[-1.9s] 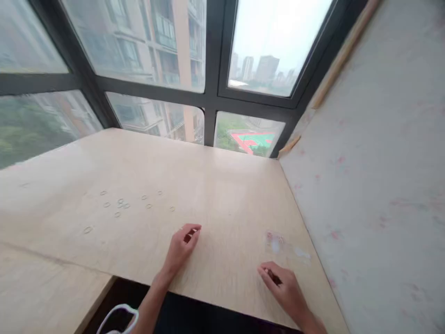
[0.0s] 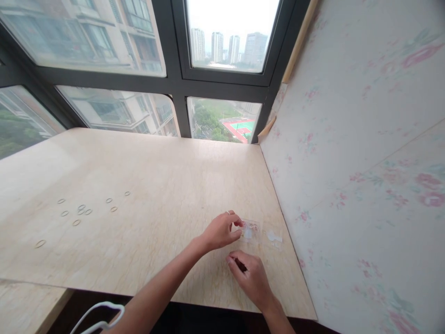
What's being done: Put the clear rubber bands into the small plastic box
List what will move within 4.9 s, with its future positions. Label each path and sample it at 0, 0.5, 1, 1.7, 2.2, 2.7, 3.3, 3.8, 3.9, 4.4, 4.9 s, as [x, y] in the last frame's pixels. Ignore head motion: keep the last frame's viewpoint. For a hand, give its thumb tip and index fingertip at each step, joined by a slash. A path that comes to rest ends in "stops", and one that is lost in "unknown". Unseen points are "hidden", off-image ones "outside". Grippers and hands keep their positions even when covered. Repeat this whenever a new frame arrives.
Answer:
small rubber band: [113, 210] [113, 210] [113, 210] [121, 222] [209, 218] [241, 238] hidden hidden hidden hidden hidden
left hand: [238, 231]/[241, 230] [194, 222]/[198, 225] unknown
right hand: [230, 257]/[227, 265] [221, 257]/[221, 264] [108, 219]/[113, 209] [123, 227]/[124, 226] [205, 212]/[211, 211] [241, 239]/[243, 240] [227, 263]/[229, 257] [232, 261]/[233, 257] stops

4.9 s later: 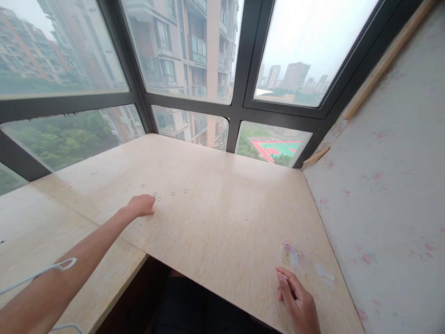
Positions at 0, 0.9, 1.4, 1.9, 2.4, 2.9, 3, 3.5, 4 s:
small rubber band: hidden [273, 229] [287, 246] hidden hidden hidden hidden hidden hidden
right hand: [281, 278]/[276, 272] [284, 274]/[277, 269] [284, 271]/[275, 266] [284, 271]/[277, 265] [285, 271]/[277, 266] [288, 284]/[280, 280] [294, 294]/[286, 295] [297, 302]/[289, 303] [300, 301]/[292, 295]

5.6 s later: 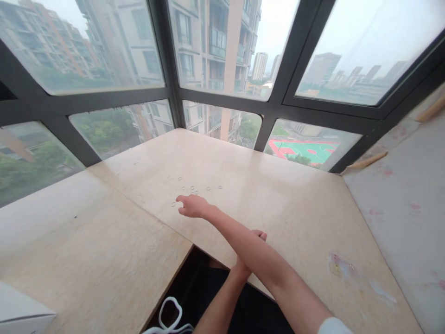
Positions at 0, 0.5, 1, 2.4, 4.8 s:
small rubber band: [175, 204] [175, 203] [207, 205] [346, 276] hidden
small rubber band: [192, 187] [192, 187] [192, 187] [192, 187] [200, 192]
right hand: [181, 210]/[177, 202] [179, 207]/[178, 208] [209, 211]/[210, 209] [352, 282]/[339, 277] [348, 289]/[333, 286]

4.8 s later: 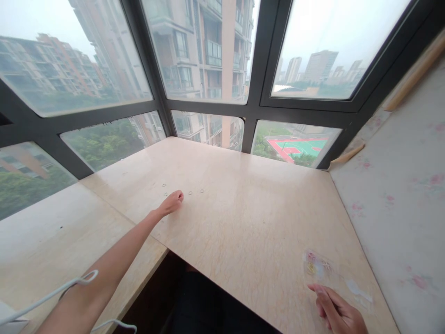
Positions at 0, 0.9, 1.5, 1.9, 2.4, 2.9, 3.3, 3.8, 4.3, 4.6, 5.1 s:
small rubber band: [181, 197] [275, 216] [334, 265] [339, 270] hidden hidden hidden hidden hidden hidden hidden
small rubber band: [202, 191] [202, 191] [202, 191] [202, 191] [202, 191] [202, 191] [202, 191] [205, 193] [227, 210] [267, 235] [348, 280]
left hand: [182, 200]/[182, 200] [280, 213]/[270, 222] [328, 260]/[333, 268] [331, 268]/[342, 280] [310, 249]/[316, 254] [240, 235]/[245, 234] [224, 224]/[227, 228] [223, 223]/[228, 223] [222, 222]/[228, 221] [225, 222]/[228, 221] [229, 225]/[228, 221]
right hand: [320, 292]/[310, 289] [320, 288]/[312, 301] [317, 291]/[315, 311] [317, 290]/[313, 307] [318, 290]/[310, 302] [287, 279]/[281, 283] [212, 210]/[211, 205] [204, 198]/[206, 194] [227, 213]/[226, 212] [267, 233]/[269, 240] [352, 284]/[345, 282]

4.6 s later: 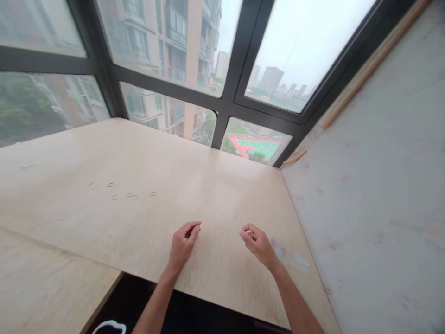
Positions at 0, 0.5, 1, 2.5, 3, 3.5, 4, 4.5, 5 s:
small rubber band: [241, 233] [298, 257] hidden hidden hidden hidden hidden hidden hidden
small rubber band: [152, 194] [152, 194] [152, 194] [153, 196] [162, 201] [218, 206] [274, 238] [289, 251] [288, 249]
left hand: [199, 226]/[202, 224] [204, 229]/[201, 224] [204, 229]/[201, 224] [153, 197]/[152, 201] [162, 203]/[161, 203] [220, 206]/[217, 206] [275, 237]/[274, 240] [290, 254]/[291, 255] [289, 250]/[288, 252]
right hand: [241, 231]/[243, 237] [302, 259]/[296, 259] [299, 269]/[292, 265] unknown

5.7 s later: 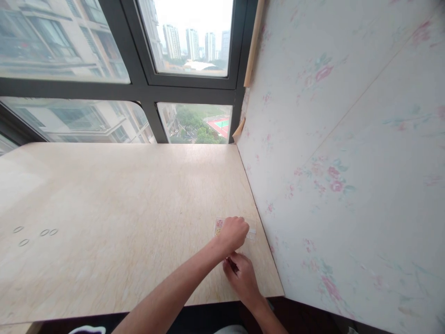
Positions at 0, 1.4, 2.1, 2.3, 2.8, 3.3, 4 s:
small rubber band: [54, 232] [54, 232] [54, 232] [57, 234] [57, 237] [98, 226] [233, 233]
left hand: [242, 231]/[243, 235] [155, 248]/[161, 247] [147, 259]/[149, 251] [145, 259]/[148, 251] [146, 259]/[148, 255] [148, 253]/[156, 250] [151, 252]/[159, 250]
right hand: [226, 257]/[225, 266] [180, 258]/[179, 258] [46, 239]/[54, 231] [53, 240]/[59, 233] [52, 250]/[56, 241] [92, 223]/[102, 227] [235, 230]/[234, 235]

